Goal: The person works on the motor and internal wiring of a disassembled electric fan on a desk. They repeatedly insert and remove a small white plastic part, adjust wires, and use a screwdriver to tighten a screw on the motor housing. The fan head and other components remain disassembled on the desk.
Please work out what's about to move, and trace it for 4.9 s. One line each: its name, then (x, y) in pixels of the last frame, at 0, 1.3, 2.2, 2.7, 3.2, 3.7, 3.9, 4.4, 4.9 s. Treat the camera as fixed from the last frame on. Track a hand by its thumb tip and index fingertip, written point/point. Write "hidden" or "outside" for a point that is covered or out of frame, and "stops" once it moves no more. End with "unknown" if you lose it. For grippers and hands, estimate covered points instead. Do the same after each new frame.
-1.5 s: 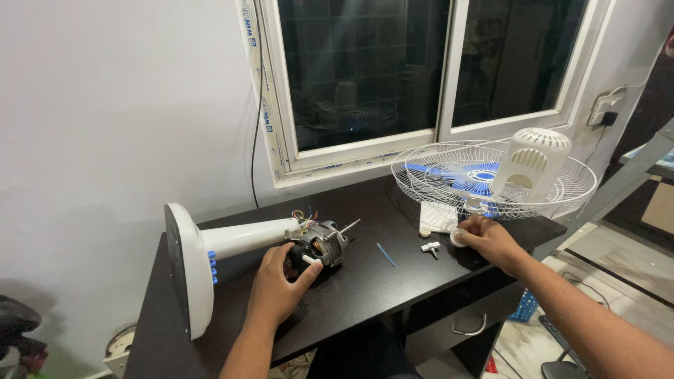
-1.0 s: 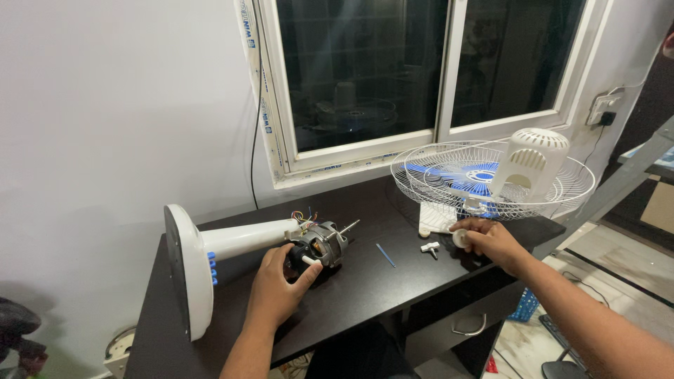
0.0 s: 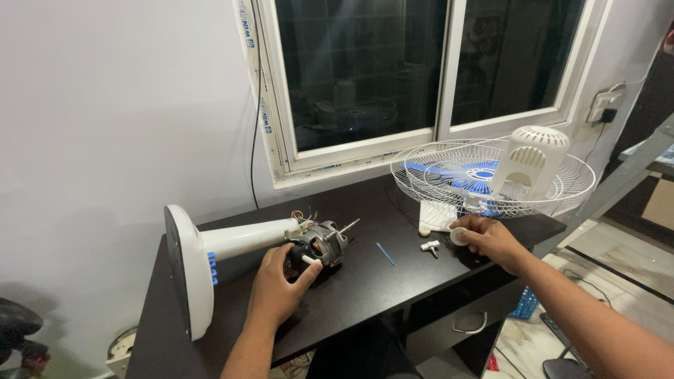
small round white plastic part: (459, 236) (456, 240) (452, 240) (447, 237) stops
left hand: (322, 264)/(291, 249) (323, 264)/(292, 248) (322, 265)/(292, 248) (322, 264)/(293, 248) (321, 265)/(290, 247) (314, 266)/(284, 246) (313, 267)/(283, 245) (314, 265)/(284, 246) (303, 254)/(290, 244)
right hand: (460, 235)/(452, 229) (455, 239)/(453, 228) (450, 237)/(455, 237) (448, 242)/(450, 230) (452, 237)/(451, 227) (495, 222)/(478, 227) (497, 233)/(494, 229) (489, 236)/(486, 222) (492, 234)/(488, 220)

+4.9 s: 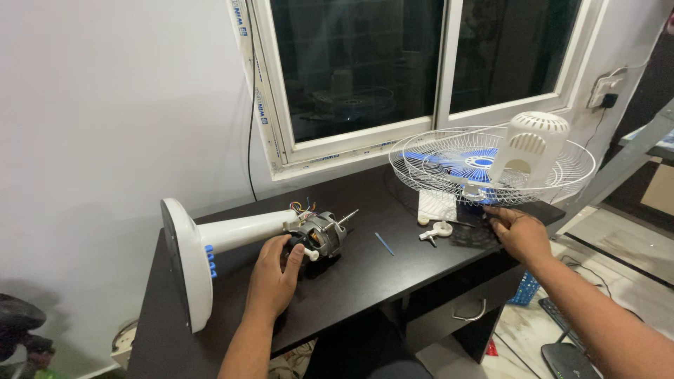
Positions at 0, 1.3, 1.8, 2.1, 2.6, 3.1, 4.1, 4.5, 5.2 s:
white fan stand with attached motor: (256, 227) (256, 228) (253, 224) (254, 224) (250, 239) (252, 241) (246, 244) (242, 242) (249, 246)
left hand: (300, 246)/(288, 236) (317, 258)/(288, 235) (305, 259)/(292, 235) (313, 258)/(291, 236) (318, 260)/(291, 243) (286, 262)/(289, 243) (268, 256)/(271, 246) (282, 256)/(278, 245) (307, 268)/(315, 248)
right hand: (492, 222)/(488, 208) (493, 222)/(492, 209) (494, 225)/(492, 215) (496, 226)/(492, 217) (486, 226)/(491, 214) (306, 259)/(322, 219) (364, 217)/(344, 218) (367, 213)/(345, 215) (379, 212)/(351, 215)

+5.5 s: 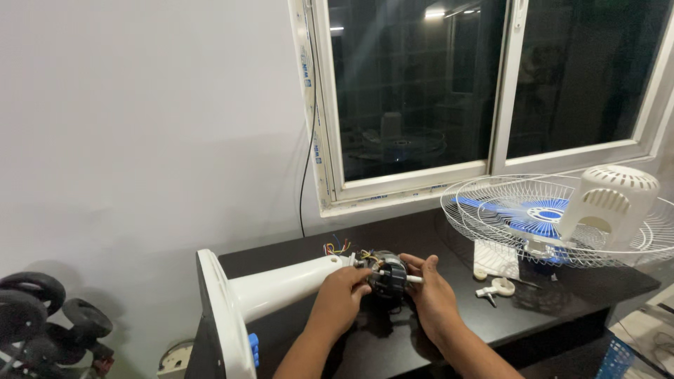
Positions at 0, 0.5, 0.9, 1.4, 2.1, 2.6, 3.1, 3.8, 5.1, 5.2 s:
white fan stand with attached motor: (294, 282) (295, 287) (288, 292) (287, 292) (287, 286) (285, 260) (284, 250) (285, 256) (292, 264) (293, 264)
left hand: (369, 288)/(370, 272) (358, 286)/(356, 273) (353, 287)/(348, 274) (351, 288)/(351, 277) (361, 300)/(353, 287) (280, 290)/(294, 306) (327, 267)/(332, 287) (353, 290)/(349, 287) (363, 293)/(364, 276) (364, 290)/(365, 278)
right hand: (434, 255)/(399, 256) (417, 257)/(388, 258) (406, 264)/(384, 262) (363, 306)/(379, 268) (373, 292)/(392, 264) (392, 276)/(390, 275) (393, 290)/(388, 289) (382, 307)/(397, 292) (403, 302)/(392, 303) (405, 301)/(394, 303)

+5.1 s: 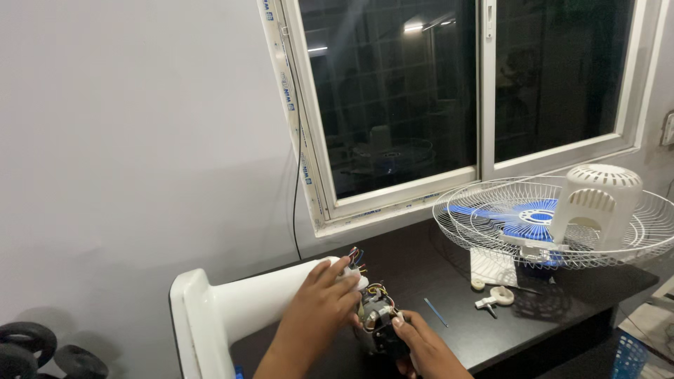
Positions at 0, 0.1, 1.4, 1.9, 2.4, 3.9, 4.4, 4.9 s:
white fan stand with attached motor: (282, 292) (284, 291) (280, 293) (278, 291) (280, 297) (280, 319) (276, 342) (264, 326)
left hand: (356, 316)/(355, 298) (356, 313)/(356, 300) (355, 292)/(363, 284) (351, 295)/(367, 284) (342, 308)/(340, 290) (357, 331)/(359, 312) (333, 335)/(328, 322) (324, 291)/(308, 287)
right hand: (399, 320)/(390, 321) (402, 319)/(391, 321) (400, 318)/(386, 334) (400, 316)/(383, 327) (400, 317)/(385, 335) (390, 326)/(378, 322) (389, 328)/(380, 318) (394, 325)/(379, 335)

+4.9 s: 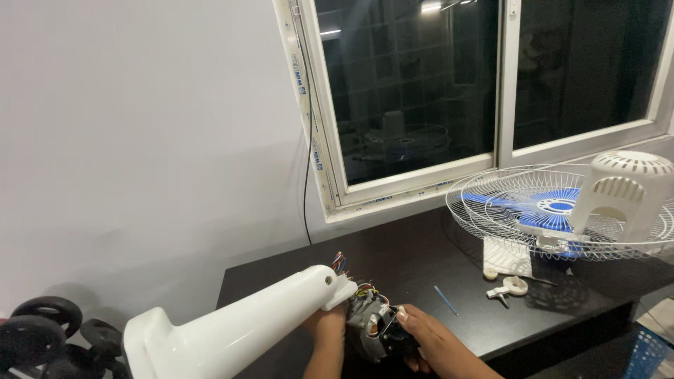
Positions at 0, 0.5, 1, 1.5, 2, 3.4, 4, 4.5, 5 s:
white fan stand with attached motor: (273, 312) (273, 315) (277, 311) (286, 292) (296, 250) (327, 246) stops
left hand: (333, 280)/(317, 275) (345, 306)/(346, 281) (349, 300)/(334, 287) (281, 282)/(289, 280) (272, 238)/(311, 247) (375, 319)/(390, 302) (369, 330)/(384, 315) (382, 321)/(388, 305) (379, 314)/(380, 299)
right hand: (402, 315)/(387, 324) (404, 309)/(389, 324) (404, 311)/(389, 324) (396, 318)/(387, 311) (402, 339)/(391, 315) (398, 318)/(380, 310) (400, 309)/(378, 311) (399, 302)/(380, 308) (383, 345)/(384, 302)

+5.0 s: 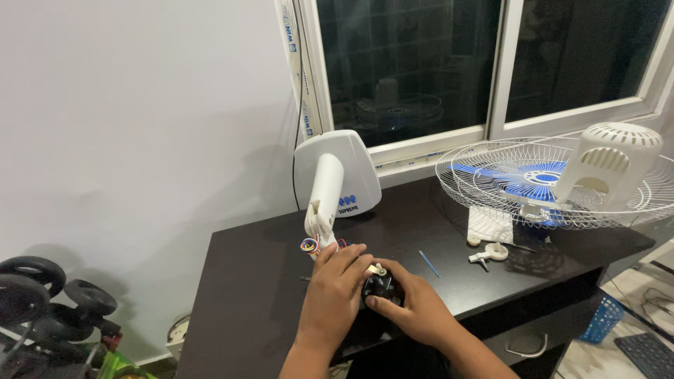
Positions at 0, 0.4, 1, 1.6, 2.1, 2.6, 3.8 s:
small round white plastic part: (496, 252) (496, 252) (496, 252) (498, 253) (438, 256) (383, 269) (379, 270)
left hand: (367, 272)/(369, 257) (357, 275)/(368, 262) (381, 290)/(365, 269) (371, 288)/(366, 269) (381, 295)/(366, 272) (381, 293)/(362, 265) (372, 296)/(360, 269)
right hand: (370, 302)/(373, 262) (376, 301)/(375, 266) (391, 302)/(390, 263) (496, 267)/(497, 241) (440, 279)/(444, 253) (383, 290)/(385, 255) (382, 291)/(383, 259)

